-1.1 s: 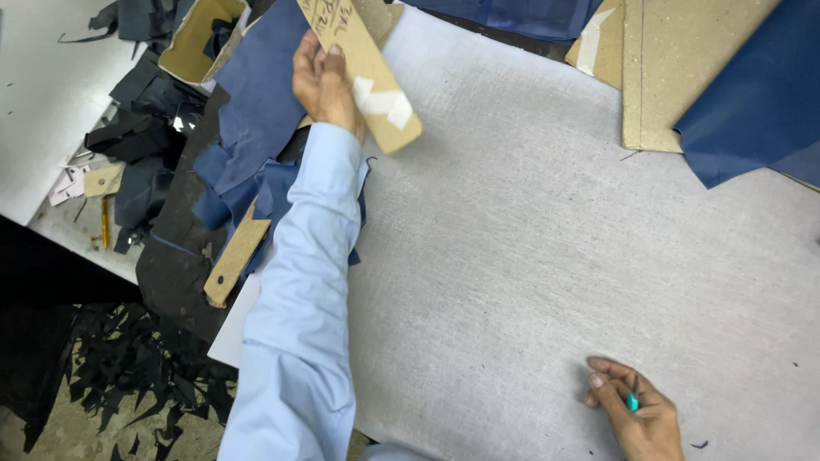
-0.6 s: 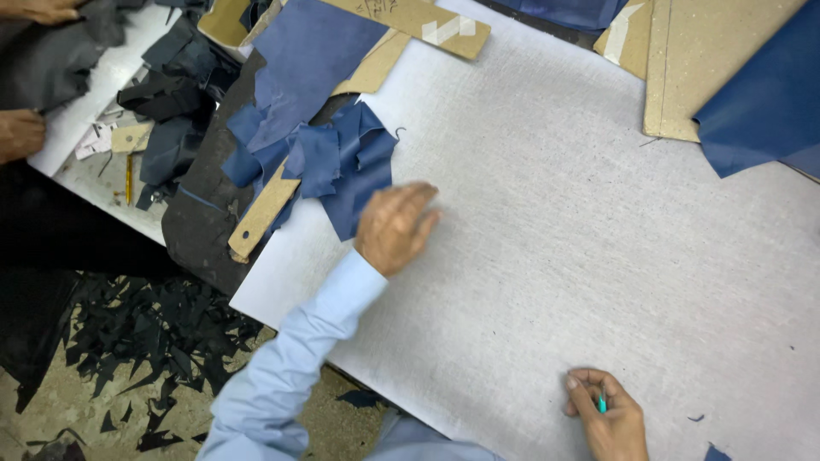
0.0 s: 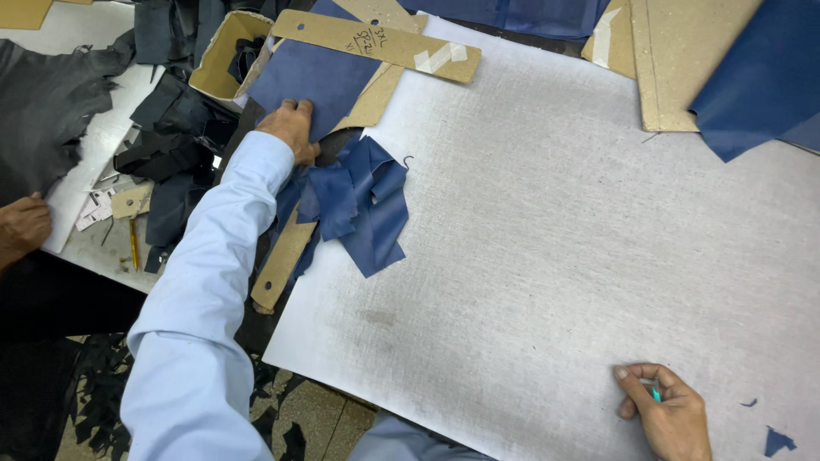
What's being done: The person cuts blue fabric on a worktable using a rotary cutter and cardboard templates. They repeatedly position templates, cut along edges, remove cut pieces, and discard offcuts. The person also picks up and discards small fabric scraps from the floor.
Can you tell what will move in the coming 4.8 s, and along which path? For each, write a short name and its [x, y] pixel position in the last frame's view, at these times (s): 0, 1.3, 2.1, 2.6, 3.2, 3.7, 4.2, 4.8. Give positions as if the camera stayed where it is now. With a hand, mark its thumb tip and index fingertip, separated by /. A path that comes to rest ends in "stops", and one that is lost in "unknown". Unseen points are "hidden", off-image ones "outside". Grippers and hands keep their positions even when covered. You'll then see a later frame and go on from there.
teal-handled cutter: [655, 393] [660, 392] [608, 354] [605, 386] [751, 416] outside outside outside
bunch of blue fabric offcuts: [359, 202] [314, 111] hidden hidden hidden hidden hidden hidden
left hand: [321, 152]/[307, 101] [334, 106]/[325, 69] unknown
right hand: [621, 373]/[622, 377] [626, 371]/[630, 376] [599, 350]/[604, 356] [604, 388]/[621, 379] [741, 409]/[748, 415] outside outside outside

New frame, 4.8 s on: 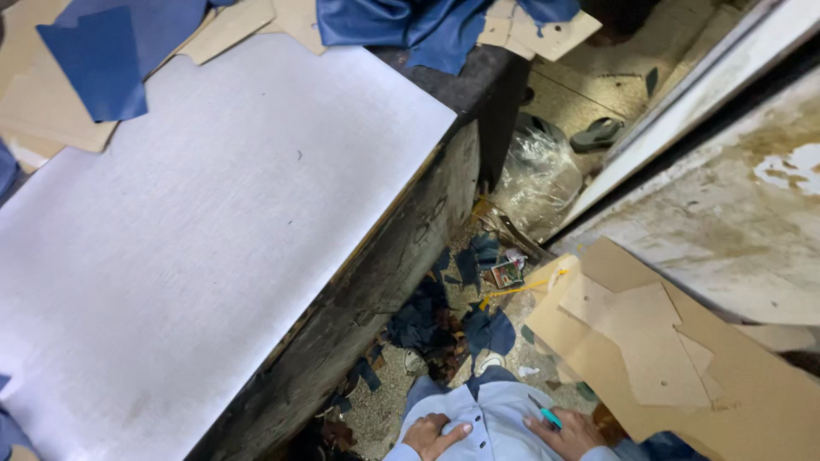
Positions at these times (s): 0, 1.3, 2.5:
teal-handled cutter: [550, 416] [454, 221] outside
large crumpled blue fabric: [416, 26] [416, 26] [444, 5]
left hand: [477, 423]/[452, 417] [326, 294]/[291, 275] [362, 194]/[312, 170]
right hand: [518, 417]/[537, 422] [434, 218]/[438, 206] outside

